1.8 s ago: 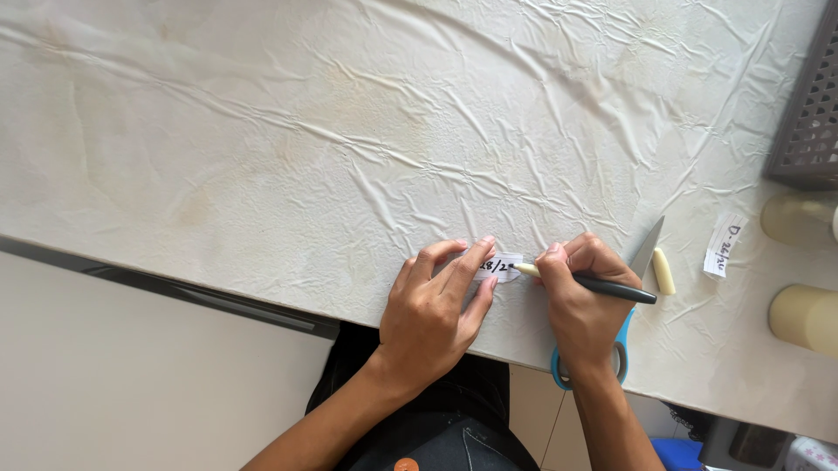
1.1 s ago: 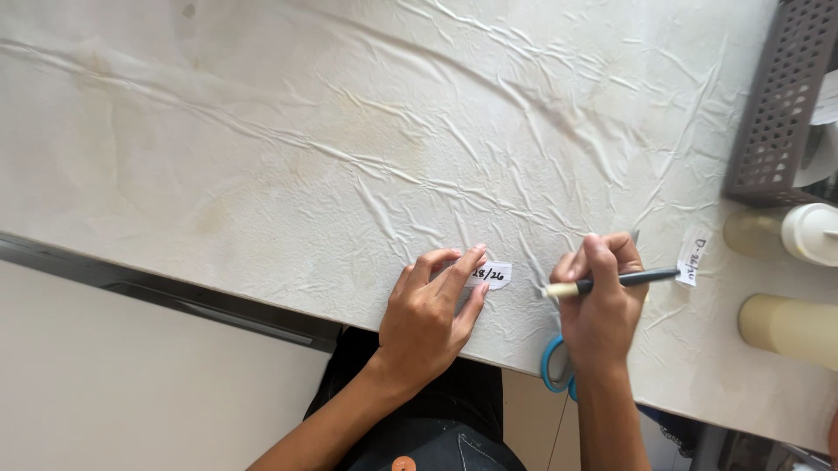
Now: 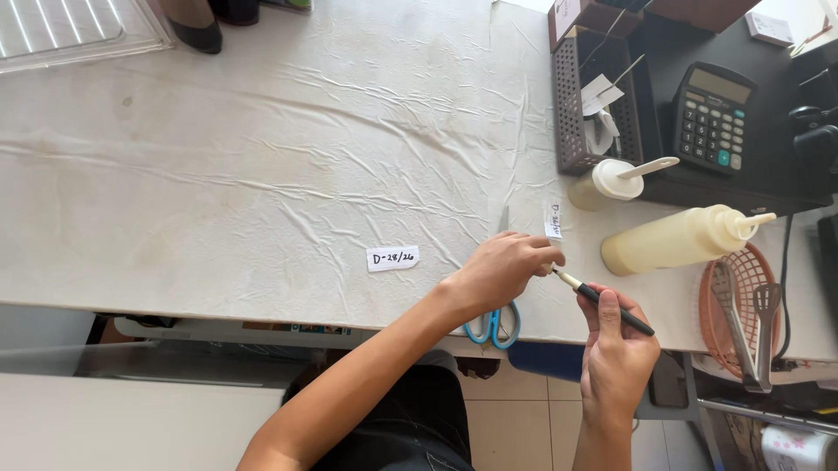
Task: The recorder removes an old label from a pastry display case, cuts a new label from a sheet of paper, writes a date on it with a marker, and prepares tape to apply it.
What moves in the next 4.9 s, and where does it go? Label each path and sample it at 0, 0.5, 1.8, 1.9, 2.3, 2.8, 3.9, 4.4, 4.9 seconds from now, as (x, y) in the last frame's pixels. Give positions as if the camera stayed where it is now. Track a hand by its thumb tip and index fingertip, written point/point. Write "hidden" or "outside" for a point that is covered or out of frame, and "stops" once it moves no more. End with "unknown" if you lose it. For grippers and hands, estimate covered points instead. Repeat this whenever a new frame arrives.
black marker pen: (605, 302) (569, 307) (566, 280) (578, 265) hidden hidden hidden hidden hidden
cream marker cap: (545, 266) hidden (559, 243) (578, 221) hidden hidden hidden hidden hidden
white paper label marked D-28/26: (393, 258) (393, 258) (393, 258) (393, 258) (393, 258) (393, 258) (374, 266) (368, 263) (366, 269)
left hand: (540, 271)/(556, 266) (551, 269)/(566, 253) (570, 283)/(568, 230) (585, 265)/(584, 210) (681, 116)/(683, 108) (397, 154)/(389, 126) (354, 274)/(346, 248) (338, 260)/(327, 233) (346, 264)/(337, 250)
right hand: (613, 294)/(601, 291) (569, 304)/(568, 297) (558, 309)/(569, 293) (560, 310)/(574, 291) (571, 310)/(575, 293) (561, 305)/(561, 292) (392, 269)/(396, 242) (389, 267)/(390, 252) (390, 277)/(386, 265)

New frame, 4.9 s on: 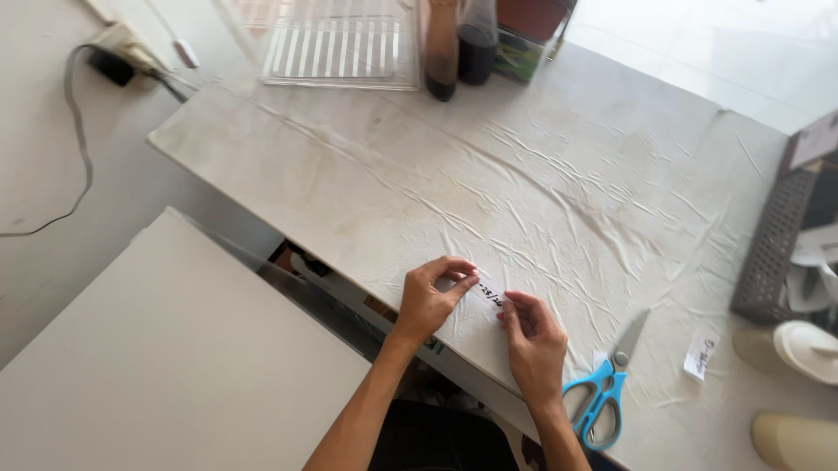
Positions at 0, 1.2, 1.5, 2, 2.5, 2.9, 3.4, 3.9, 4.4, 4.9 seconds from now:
white paper label marked D-28/26: (487, 293) (479, 275) (482, 278) (478, 287) (471, 281) (470, 287) (479, 277) (484, 278) (469, 266) (478, 272)
black tape dispenser: outside outside outside outside outside outside outside outside (504, 216) (506, 221)
left hand: (476, 277)/(474, 264) (467, 268)/(463, 262) (468, 272)/(468, 265) (468, 277)/(467, 268) (458, 274)/(458, 264) (459, 279)/(459, 267) (466, 267)/(466, 259) (473, 271)/(472, 260) (455, 259)/(457, 252) (518, 276)/(488, 207)
right hand: (505, 305)/(507, 295) (547, 314)/(542, 301) (623, 312)/(620, 296) (794, 230)/(780, 219) (800, 236)/(776, 227) (816, 217)/(816, 203) outside outside (496, 251)/(529, 238) (527, 235)/(527, 230)

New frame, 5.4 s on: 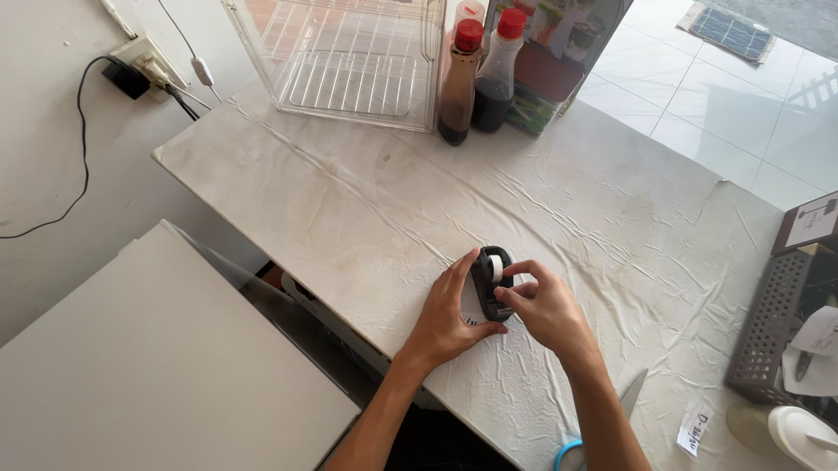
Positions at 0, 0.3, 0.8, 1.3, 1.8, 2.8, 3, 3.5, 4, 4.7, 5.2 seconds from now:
strip of clear tape: hidden hidden hidden hidden hidden (514, 321) (519, 339) (514, 345) (516, 341) (507, 342) (491, 333)
left hand: (508, 335)/(474, 249) (505, 332)/(476, 251) (507, 343)/(482, 261) (506, 337)/(484, 259) (516, 327)/(484, 253) (510, 319)/(483, 247) (510, 320)/(482, 248) (490, 313)/(483, 252) (514, 317)/(498, 301) (501, 312)/(485, 291) (477, 317)/(468, 284)
right hand: (500, 290)/(507, 276) (504, 289)/(515, 275) (506, 282)/(518, 274) (505, 289)/(512, 272) (504, 288)/(520, 264) (514, 342)/(520, 309) (519, 360)/(522, 328) (518, 364)/(519, 335) (519, 363)/(519, 336) (513, 361)/(513, 342) (500, 358)/(501, 352)

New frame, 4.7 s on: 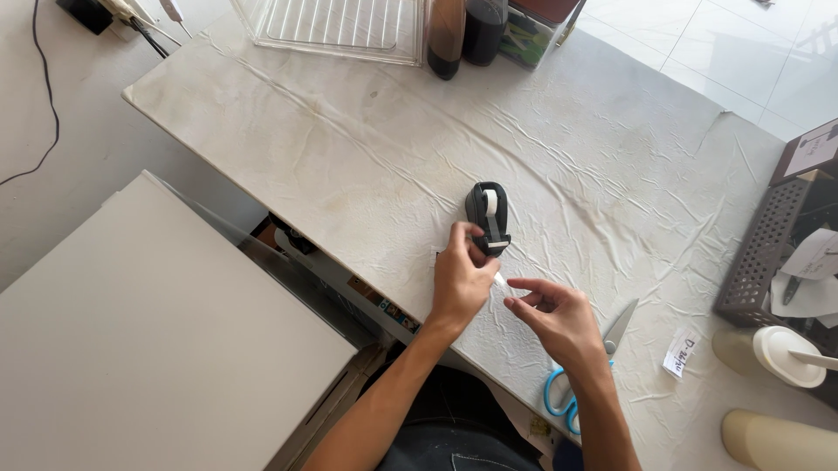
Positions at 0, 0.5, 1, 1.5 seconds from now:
white paper label marked D-28/26: (437, 258) (437, 258) (438, 257) (396, 245)
strip of clear tape: (501, 284) (486, 274) (458, 269) (443, 268)
left hand: (496, 254)/(479, 235) (472, 258)/(462, 225) (450, 275)/(442, 225) (435, 271)/(435, 209)
right hand: (508, 303)/(508, 285) (495, 299)/(496, 295) (475, 282)/(482, 271) (456, 275)/(467, 265)

